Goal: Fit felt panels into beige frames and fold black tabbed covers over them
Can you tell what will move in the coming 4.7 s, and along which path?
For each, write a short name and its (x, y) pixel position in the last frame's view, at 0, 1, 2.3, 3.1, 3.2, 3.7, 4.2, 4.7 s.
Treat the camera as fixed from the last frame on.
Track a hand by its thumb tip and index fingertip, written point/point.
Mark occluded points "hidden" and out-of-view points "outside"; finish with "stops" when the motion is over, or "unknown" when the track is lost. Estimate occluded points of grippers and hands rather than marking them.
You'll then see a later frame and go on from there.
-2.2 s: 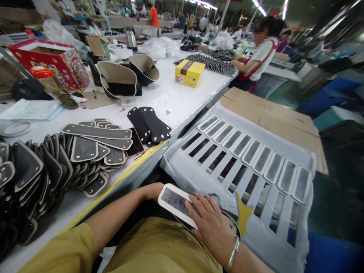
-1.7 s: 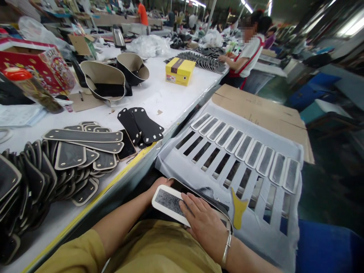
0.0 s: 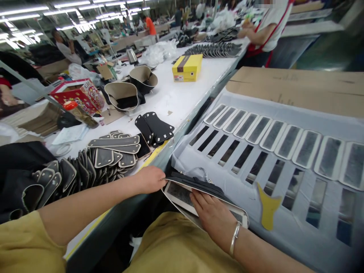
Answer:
left hand: (165, 181)/(160, 186) (164, 207)/(174, 201) (189, 211)/(211, 215) (188, 208)/(211, 213) (189, 208)/(212, 213) (189, 209)/(213, 214) (189, 210)/(213, 214) (187, 211)/(212, 214)
right hand: (198, 210)/(190, 196) (200, 219)/(191, 198) (251, 236)/(248, 231) (227, 239)/(220, 232) (225, 237)/(220, 229) (233, 223)/(233, 211) (246, 235)/(239, 229) (253, 236)/(240, 223)

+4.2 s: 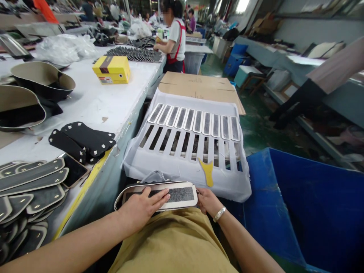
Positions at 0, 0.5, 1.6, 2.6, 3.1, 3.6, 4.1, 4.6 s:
left hand: (147, 207)/(169, 197) (145, 209)/(168, 198) (147, 217)/(171, 198) (160, 229)/(170, 203) (174, 212)/(184, 196) (178, 210)/(186, 197) (178, 207)/(186, 197) (178, 206)/(185, 196)
right hand: (194, 197)/(190, 197) (197, 195)/(189, 192) (201, 192)/(193, 184) (192, 190)/(197, 193) (194, 189)/(194, 191) (196, 191)/(199, 199) (196, 193)/(197, 201) (196, 187)/(198, 201)

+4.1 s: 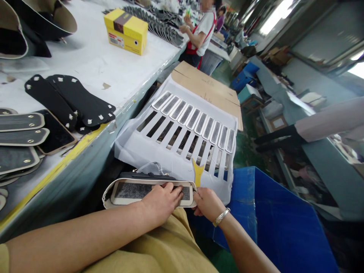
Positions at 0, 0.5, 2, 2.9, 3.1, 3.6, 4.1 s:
right hand: (193, 193)/(192, 201) (195, 188)/(195, 202) (189, 182)/(191, 189) (195, 193)/(199, 200) (192, 188)/(197, 201) (196, 188)/(196, 201) (192, 189)/(196, 201)

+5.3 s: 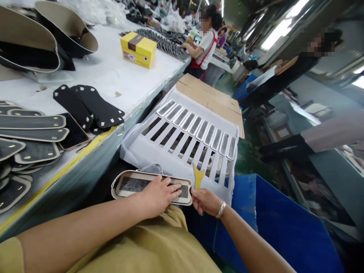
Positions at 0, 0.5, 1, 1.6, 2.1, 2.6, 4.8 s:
grey felt panel with beige border: (154, 188) (157, 188) (160, 187) stops
black bag body with beige lining: (152, 172) (157, 172) (162, 173) stops
left hand: (169, 204)/(180, 192) (164, 211)/(173, 184) (123, 174)/(123, 182) (125, 175)/(121, 186) (119, 190)/(125, 180) (122, 188)/(125, 182) (121, 187)/(119, 190)

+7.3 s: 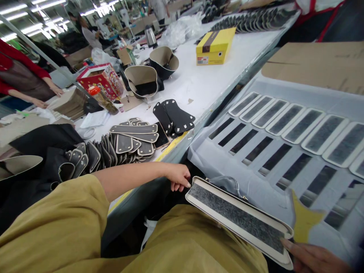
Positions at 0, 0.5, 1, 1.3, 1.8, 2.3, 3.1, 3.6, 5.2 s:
grey felt panel with beige border: (234, 216) (234, 214) (233, 215) (234, 216) (233, 214) (225, 215) (227, 217) (228, 222) (233, 230)
black bag body with beige lining: (234, 196) (234, 195) (234, 196) (236, 198) (227, 225) (222, 232) (221, 237) (222, 241) (225, 246)
left hand: (191, 189)/(185, 187) (192, 190)/(186, 188) (194, 190)/(186, 187) (194, 189)/(183, 185) (192, 190)/(182, 186) (193, 195)/(187, 193) (201, 192)/(205, 189) (199, 190)/(204, 195) (201, 194)/(202, 196)

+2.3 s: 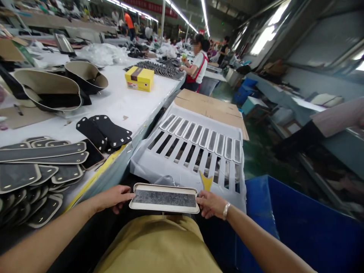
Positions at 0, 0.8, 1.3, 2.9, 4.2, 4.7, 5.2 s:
grey felt panel with beige border: (165, 199) (166, 199) (167, 202) (170, 207) (168, 199) stops
black bag body with beige lining: (164, 212) (164, 216) (165, 219) (167, 221) (167, 211) (168, 188) (168, 187)
left hand: (138, 195)/(133, 199) (144, 188)/(148, 186) (143, 189)/(148, 191) (145, 192)/(146, 194) (153, 188)/(159, 185) (158, 188)/(160, 187) (159, 188)/(162, 187)
right hand: (194, 199)/(200, 200) (196, 190)/(193, 184) (195, 191)/(194, 197) (196, 202)/(192, 197) (190, 191)/(186, 189) (186, 191)/(181, 190) (180, 191)/(175, 189)

